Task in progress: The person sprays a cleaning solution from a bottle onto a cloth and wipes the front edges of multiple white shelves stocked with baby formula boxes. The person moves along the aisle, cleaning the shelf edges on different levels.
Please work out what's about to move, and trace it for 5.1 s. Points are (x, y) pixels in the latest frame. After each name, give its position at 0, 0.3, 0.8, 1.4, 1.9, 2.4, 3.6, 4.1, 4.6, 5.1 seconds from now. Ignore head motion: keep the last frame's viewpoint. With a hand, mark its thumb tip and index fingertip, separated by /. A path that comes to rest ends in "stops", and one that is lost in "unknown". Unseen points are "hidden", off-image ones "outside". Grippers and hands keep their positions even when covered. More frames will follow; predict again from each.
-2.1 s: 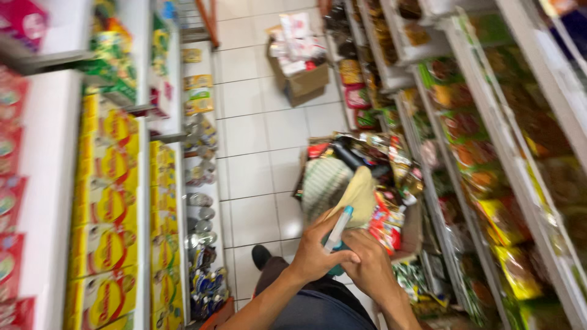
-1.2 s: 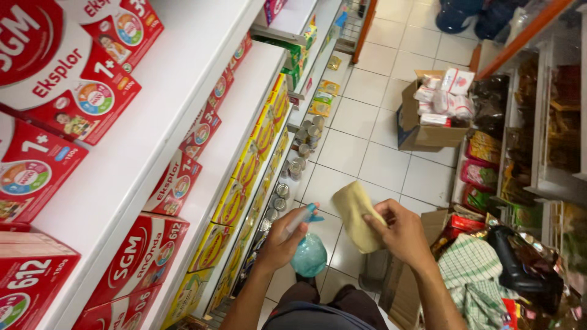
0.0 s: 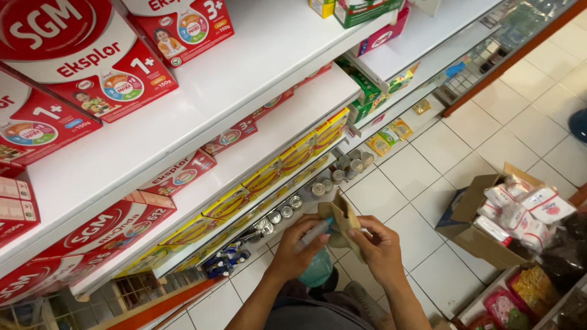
teal spray bottle: (316, 262) (309, 249) (306, 230) (360, 202) (392, 191) (390, 201) (394, 214) (371, 190) (368, 167) (374, 168)
folded khaki-yellow cloth: (343, 223) (350, 215) (343, 198) (380, 159) (387, 147) (386, 152) (383, 162) (400, 170) (389, 146) (413, 197)
left hand: (327, 237)/(328, 225) (323, 225)/(325, 215) (320, 207)/(323, 200) (364, 163)/(365, 160) (388, 148)/(384, 152) (383, 154)/(381, 159) (362, 175)/(380, 185) (333, 172)/(333, 170) (340, 166)/(333, 167) (354, 156)/(351, 155)
right hand: (352, 231)/(348, 221) (366, 213)/(362, 207) (357, 192)/(348, 192) (392, 149)/(383, 141) (398, 136)/(385, 133) (396, 139)/(383, 137) (389, 151)/(378, 152) (400, 160)/(386, 148) (383, 187)/(382, 144) (389, 192)/(378, 153)

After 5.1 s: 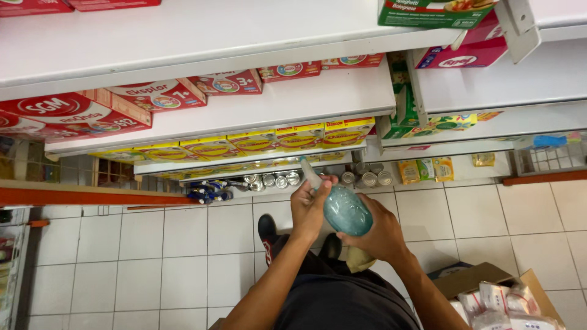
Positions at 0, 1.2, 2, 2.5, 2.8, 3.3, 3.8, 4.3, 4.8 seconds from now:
teal spray bottle: (343, 206) (331, 258) (333, 250) (332, 248) (331, 248) (332, 248) (332, 248) (332, 250) (331, 257)
folded khaki-yellow cloth: (360, 258) (372, 207) (369, 204) (365, 205) (365, 206) (365, 206) (364, 206) (367, 206) (373, 223)
left hand: (329, 183)/(330, 179) (360, 214)/(349, 219) (352, 204)/(355, 209) (351, 208)/(348, 211) (353, 208)/(347, 212) (352, 212)/(350, 207) (355, 213)/(352, 209) (353, 214)/(354, 216) (348, 218)/(363, 218)
right hand: (341, 238)/(358, 194) (386, 195)/(375, 183) (382, 193)/(369, 182) (378, 194)/(368, 184) (378, 194)/(368, 184) (378, 195)/(367, 186) (376, 194)/(366, 187) (377, 195)/(366, 188) (378, 204)/(374, 189)

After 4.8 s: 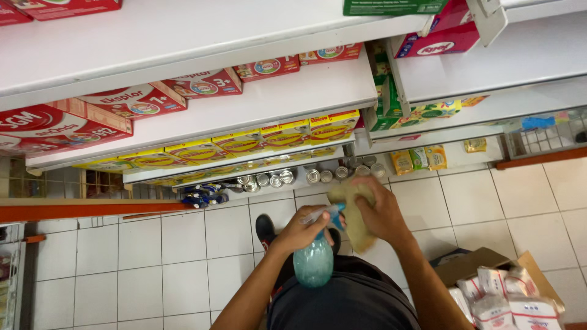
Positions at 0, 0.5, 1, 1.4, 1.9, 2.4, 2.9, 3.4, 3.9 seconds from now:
teal spray bottle: (315, 252) (314, 261) (313, 250) (317, 247) (316, 238) (315, 204) stops
folded khaki-yellow cloth: (355, 215) (367, 241) (357, 223) (352, 196) (347, 191) (341, 184) stops
left hand: (329, 212)/(345, 211) (324, 212)/(344, 225) (323, 205)/(342, 208) (335, 206)/(341, 210) (338, 202)/(332, 198) (334, 203)/(322, 192) (333, 201)/(321, 184) stops
right hand: (359, 196)/(355, 181) (343, 205)/(346, 211) (348, 199)/(344, 186) (356, 189)/(355, 172) (349, 185)/(347, 173) (348, 180)/(342, 170) stops

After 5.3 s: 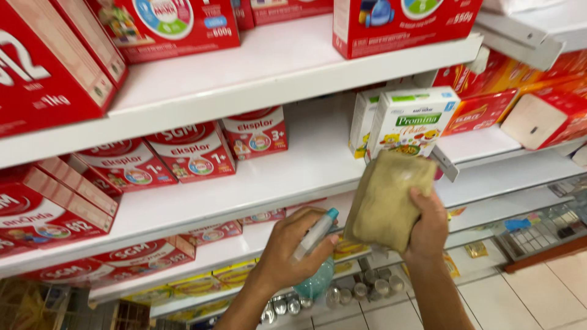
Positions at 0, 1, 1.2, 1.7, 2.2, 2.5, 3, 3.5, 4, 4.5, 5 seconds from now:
teal spray bottle: (314, 268) (243, 197) (237, 195) (236, 193) (222, 210) (173, 235) (189, 236) (222, 223) (267, 204) (345, 180) (350, 174)
folded khaki-yellow cloth: (387, 202) (305, 95) (327, 97) (310, 93) (325, 80) (224, 96) (254, 90) (304, 97) (355, 88) (408, 81) (474, 58)
left hand: (333, 240)/(330, 223) (264, 167)/(257, 136) (257, 168)/(250, 148) (257, 169)/(252, 146) (243, 183)/(239, 165) (187, 201)/(182, 182) (199, 207)/(199, 183) (236, 200)/(236, 179) (282, 183)/(281, 164) (362, 161)/(360, 141) (361, 154)/(358, 135)
right hand: (415, 192)/(406, 172) (294, 129)/(280, 97) (326, 123)/(305, 98) (299, 131)/(280, 99) (306, 119)/(276, 96) (213, 140)/(164, 110) (252, 127)/(198, 104) (297, 141)/(271, 93) (344, 124)/(316, 80) (396, 121)/(404, 65) (438, 92)/(476, 29)

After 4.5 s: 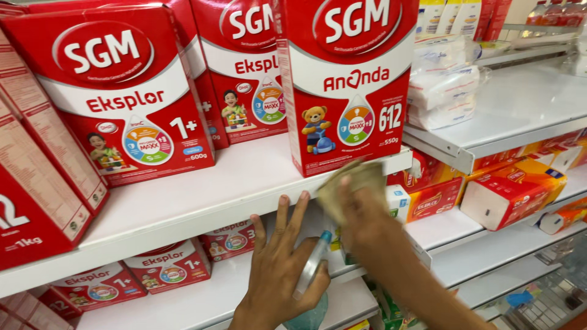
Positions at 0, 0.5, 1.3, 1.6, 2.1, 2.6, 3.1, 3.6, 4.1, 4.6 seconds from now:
teal spray bottle: (306, 291) (312, 281) (289, 297) (245, 326) outside outside outside outside outside outside
folded khaki-yellow cloth: (354, 190) (403, 171) (316, 207) (289, 214) (169, 254) outside outside outside outside outside
left hand: (321, 269)/(317, 248) (321, 259)/(316, 239) (291, 273)/(279, 247) (250, 295)/(241, 270) outside/(129, 325) outside outside outside outside outside
right hand: (351, 223)/(347, 179) (382, 195)/(398, 152) (313, 240)/(300, 198) (276, 242)/(275, 201) (165, 292)/(125, 253) outside outside outside outside outside

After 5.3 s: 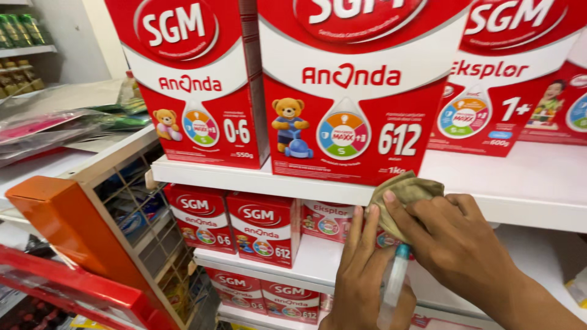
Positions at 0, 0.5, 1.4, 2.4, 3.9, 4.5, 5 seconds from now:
teal spray bottle: (393, 291) (302, 293) (250, 267) (535, 326) outside outside (517, 319)
folded khaki-yellow cloth: (404, 202) (291, 196) (214, 176) (553, 223) outside outside outside
left hand: (400, 283)/(393, 248) (302, 266)/(292, 237) (245, 236)/(210, 202) (542, 323)/(534, 281) outside (563, 229)/(512, 213) (572, 181)/(516, 188)
right hand: (415, 234)/(387, 197) (293, 224)/(273, 195) (218, 208)/(200, 182) (541, 255)/(535, 215) outside outside outside

